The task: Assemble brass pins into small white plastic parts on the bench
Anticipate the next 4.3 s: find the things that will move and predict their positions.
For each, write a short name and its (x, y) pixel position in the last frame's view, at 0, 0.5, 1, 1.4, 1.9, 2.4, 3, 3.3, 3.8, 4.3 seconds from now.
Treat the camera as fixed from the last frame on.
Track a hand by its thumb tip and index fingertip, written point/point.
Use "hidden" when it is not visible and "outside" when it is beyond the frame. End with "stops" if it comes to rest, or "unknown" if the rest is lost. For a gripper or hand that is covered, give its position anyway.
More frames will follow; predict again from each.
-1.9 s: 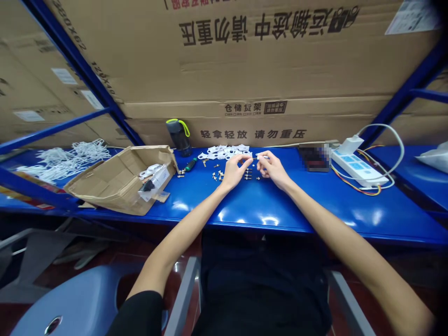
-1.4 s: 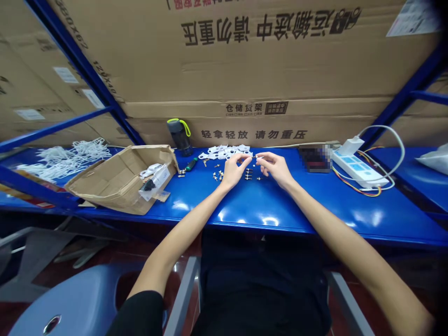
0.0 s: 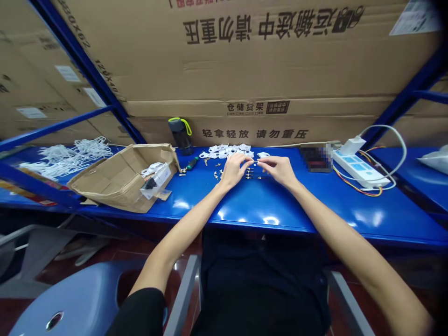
brass pin: (254, 161) (255, 160) (255, 162) (256, 161) (258, 170) (259, 174) stops
small white plastic ring: (256, 161) (256, 160) (255, 163) (256, 162) (258, 170) (259, 174) stops
left hand: (253, 162)/(253, 163) (255, 161)/(254, 162) (255, 163)/(254, 164) (256, 162)/(255, 163) (255, 167)/(254, 168) (252, 164)/(252, 166) (247, 162)/(247, 164) (236, 160)/(239, 159) (236, 162)/(237, 165) (243, 162)/(242, 163)
right hand: (257, 164)/(256, 163) (256, 162)/(255, 162) (257, 163)/(256, 165) (257, 163)/(257, 165) (262, 170)/(261, 171) (262, 174)/(262, 175) (262, 174)/(261, 175) (266, 166)/(263, 166) stops

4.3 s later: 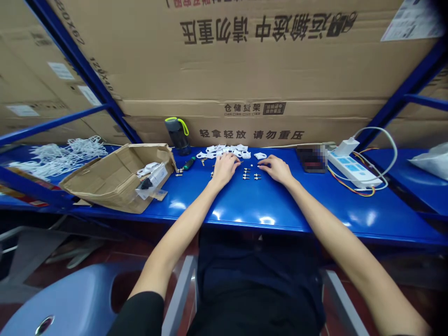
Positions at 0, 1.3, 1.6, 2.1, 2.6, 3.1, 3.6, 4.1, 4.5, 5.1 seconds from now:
brass pin: (239, 163) (250, 161) stops
left hand: (239, 162)/(239, 164) (250, 162)/(250, 162) stops

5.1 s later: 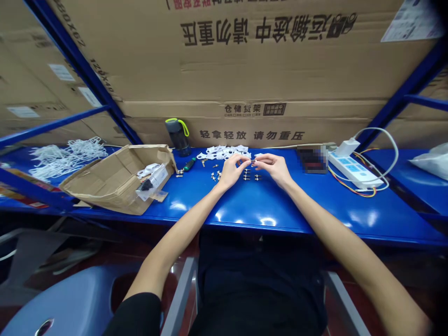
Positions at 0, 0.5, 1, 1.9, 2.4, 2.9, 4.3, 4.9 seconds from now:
brass pin: (252, 161) (252, 161) (251, 160) (252, 163) (253, 163) (256, 170) stops
small white plastic ring: (253, 161) (253, 161) (253, 161) (252, 163) (253, 164) (256, 170) stops
left hand: (251, 161)/(250, 162) (252, 160)/(250, 162) (251, 161)/(250, 162) (252, 163)/(253, 163) (252, 163)/(252, 164) (244, 164)/(246, 159) (236, 165)/(238, 163) (237, 164)/(238, 167)
right hand: (255, 164)/(256, 160) (254, 164)/(256, 162) (255, 163)/(255, 163) (253, 164)/(253, 165) (254, 164)/(254, 165) (260, 170)/(259, 171) (261, 166)/(257, 166) (258, 167)/(254, 165)

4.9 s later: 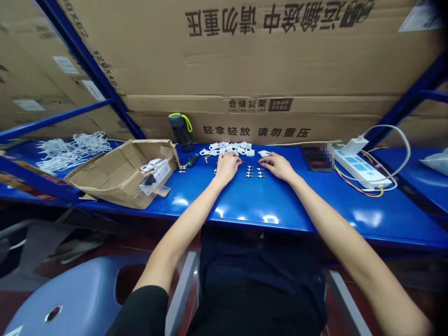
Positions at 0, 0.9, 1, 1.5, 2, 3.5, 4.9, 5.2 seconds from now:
brass pin: (241, 161) (248, 157) (250, 156) (253, 156) (255, 158) stops
small white plastic ring: (259, 162) (266, 156) (265, 155) (261, 157) (259, 158) (256, 157) stops
left hand: (240, 161)/(241, 163) (247, 156)/(248, 159) (248, 156)/(250, 158) (251, 156)/(252, 159) (254, 157)/(254, 160) (253, 156)/(253, 158) (254, 159)/(255, 159) (255, 159)/(254, 161)

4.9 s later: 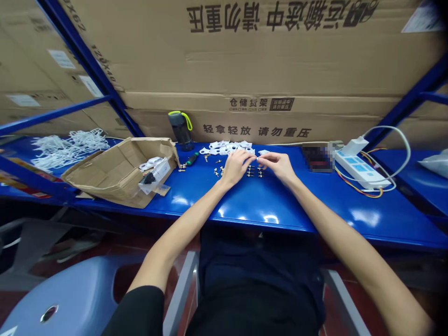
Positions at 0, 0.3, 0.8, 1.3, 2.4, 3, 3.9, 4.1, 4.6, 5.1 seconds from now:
brass pin: (256, 158) (256, 159) (257, 160) (259, 165) stops
left hand: (255, 159)/(256, 159) (256, 159)/(254, 160) (255, 159)/(255, 161) (252, 158)/(253, 158) (251, 158)/(253, 159) (251, 187)/(250, 181) (255, 194)/(250, 181) stops
right hand: (257, 160)/(258, 161) (258, 161)/(258, 161) (258, 161)/(258, 162) (263, 164)/(262, 165) (263, 166)/(261, 166) (276, 181)/(273, 171) (273, 194)/(273, 181) unknown

